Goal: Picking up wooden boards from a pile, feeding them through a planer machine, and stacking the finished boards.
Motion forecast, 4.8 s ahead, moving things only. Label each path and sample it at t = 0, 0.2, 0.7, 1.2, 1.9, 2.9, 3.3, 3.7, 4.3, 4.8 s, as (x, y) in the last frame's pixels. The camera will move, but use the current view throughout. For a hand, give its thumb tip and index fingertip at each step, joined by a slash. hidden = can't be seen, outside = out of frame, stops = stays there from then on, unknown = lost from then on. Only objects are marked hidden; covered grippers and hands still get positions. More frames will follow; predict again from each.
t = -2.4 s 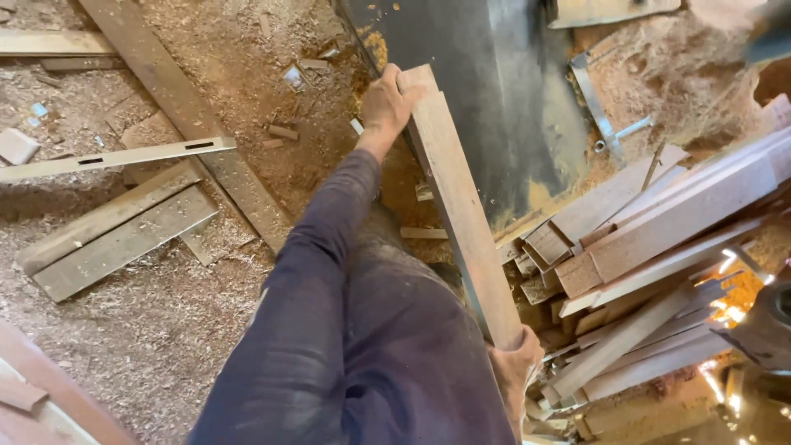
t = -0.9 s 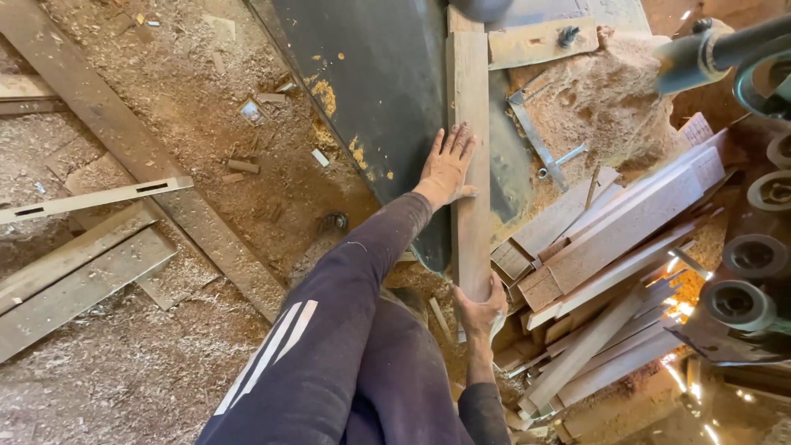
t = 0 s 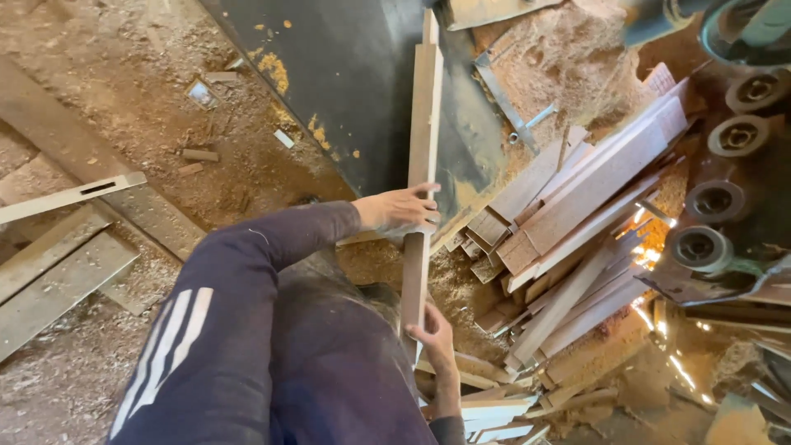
pale wooden board with tenon ends: (421, 192) (414, 193) (425, 159) (414, 135) (624, 317) (436, 154) (431, 149) (411, 140) (418, 194) (432, 162)
left hand: (413, 233)/(426, 228) (424, 258)/(436, 222) (436, 186)/(436, 122) (415, 160)/(425, 100) (662, 374)/(677, 331) (445, 156)/(436, 98) (439, 147)/(434, 89) (420, 142)/(420, 80) (433, 213)/(437, 213) (447, 175)/(445, 111)
right hand: (409, 321)/(417, 301) (437, 322)/(422, 328) (452, 273)/(443, 287) (418, 254)/(408, 277) (533, 347)/(506, 320) (453, 261)/(447, 271) (442, 255)/(436, 269) (407, 251)/(400, 266) (449, 332)/(434, 336) (458, 283)/(450, 291)

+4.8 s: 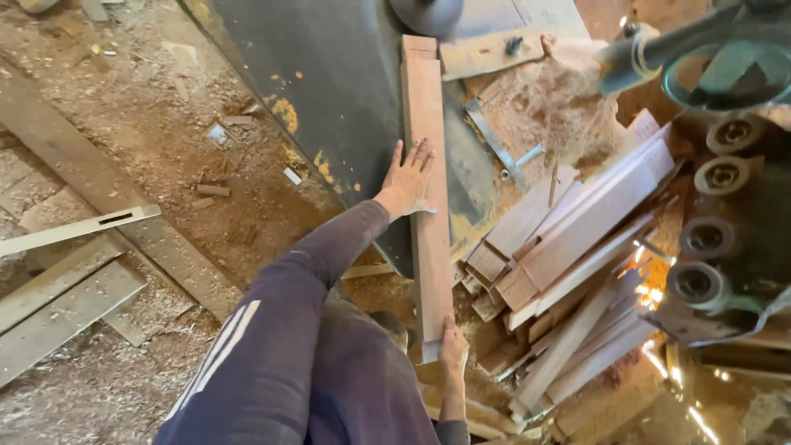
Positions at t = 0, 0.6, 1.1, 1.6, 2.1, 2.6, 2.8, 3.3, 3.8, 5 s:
pale wooden board with tenon ends: (428, 198) (414, 177) (393, 239) (408, 311) (535, 366) (577, 337) (577, 337) (577, 337) (573, 350) (570, 344)
left hand: (438, 208)/(434, 150) (419, 185)/(422, 128) (424, 267)/(406, 231) (477, 392)/(462, 377) outside/(579, 442) (550, 407)/(534, 379) (497, 374)/(479, 353) (584, 403)/(562, 376) (556, 377)/(555, 353) (589, 350)/(591, 335)
right hand: (451, 314)/(445, 323) (415, 290)/(410, 303) (426, 374)/(422, 386) outside outside outside outside outside (527, 425)/(521, 429) (560, 435)/outside

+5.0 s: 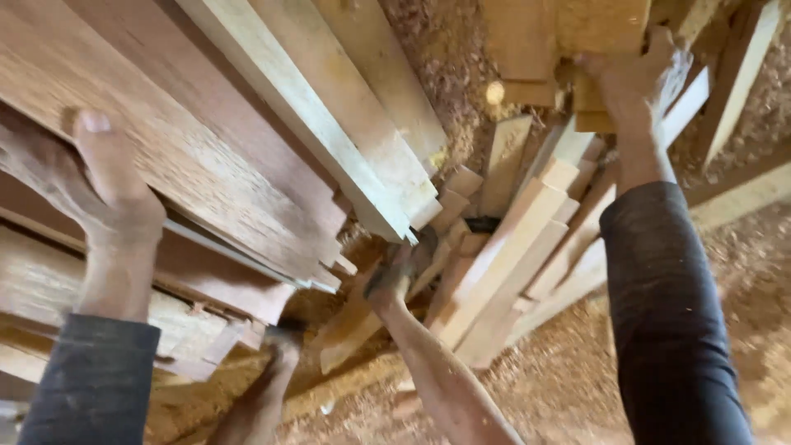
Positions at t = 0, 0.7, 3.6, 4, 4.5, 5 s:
pale wooden board with tenon ends: (142, 136) (112, 157) hidden hidden hidden hidden
orange-brown wooden board with tenon ends: (603, 31) (402, 151) outside outside outside outside
left hand: (89, 121)/outside (479, 266)/(396, 205) outside outside outside outside
right hand: (576, 59)/(657, 33) (438, 312)/(457, 282) outside outside outside outside

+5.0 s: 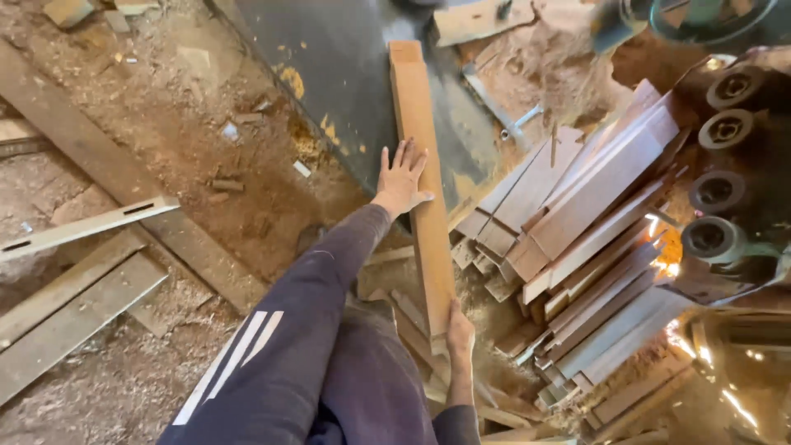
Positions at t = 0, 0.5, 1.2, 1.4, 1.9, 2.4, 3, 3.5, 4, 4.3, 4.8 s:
orange-brown wooden board with tenon ends: (424, 192) (430, 154) (413, 134) (400, 138) (420, 202) (420, 171) (428, 142) (403, 151) (492, 265) (697, 297) (428, 199)
left hand: (434, 192)/(425, 148) (439, 156)/(432, 114) (423, 135)/(422, 91) (411, 134)/(416, 88) (412, 244)/(422, 232) (433, 198)/(425, 144) (434, 164)/(429, 110) (411, 158)/(416, 99) (494, 305)/(513, 292) (660, 312)/(657, 287) (441, 203)/(431, 161)
right hand: (454, 295)/(448, 305) (457, 257)/(453, 279) (426, 223)/(412, 251) (409, 242)/(397, 263) (435, 321)/(402, 331) (454, 292)/(443, 313) (451, 256)/(447, 280) (410, 259)/(400, 279) (569, 427)/(537, 389) (495, 342)/(500, 323) (459, 309)/(456, 318)

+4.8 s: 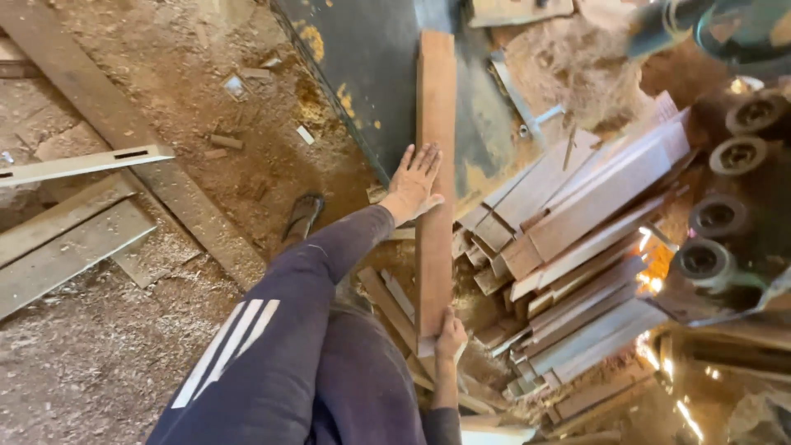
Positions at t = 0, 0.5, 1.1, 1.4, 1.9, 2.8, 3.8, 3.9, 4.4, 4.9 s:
orange-brown wooden board with tenon ends: (434, 192) (447, 144) (417, 126) (414, 150) (430, 190) (442, 129) (386, 246) (391, 258) (448, 350) hidden
left hand: (447, 198)/(443, 153) (457, 140)/(451, 96) (432, 117)/(437, 70) (419, 163)/(432, 109) (441, 244)/(464, 193) (446, 159)/(445, 98) (400, 264)/(386, 255) (400, 291)/(391, 281) (462, 377)/(453, 358) (494, 363)/(490, 346)
right hand: (450, 305)/(446, 312) (463, 257)/(458, 266) (410, 241)/(402, 253) (408, 273)/(399, 283) (449, 326)/(434, 325) (451, 248)/(442, 269) (384, 398)/(364, 398) (371, 419)/(350, 418) (352, 444)/(340, 431) (512, 397)/(506, 394)

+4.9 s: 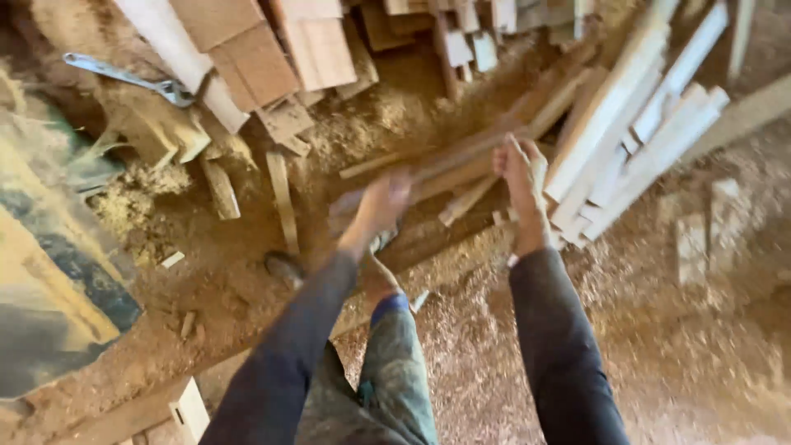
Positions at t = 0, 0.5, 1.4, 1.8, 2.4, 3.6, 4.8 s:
reddish wooden board with tenon ends: (439, 163) (452, 174) (417, 280) (228, 277) (151, 188) (99, 213) (77, 180)
left hand: (416, 186)/(403, 166) (300, 350)/(271, 335) (347, 326)/(328, 297) outside/(12, 384) (12, 329)/outside outside outside
right hand: (507, 138)/(502, 142) (399, 188)/(405, 197) (423, 400)/(428, 395) unknown

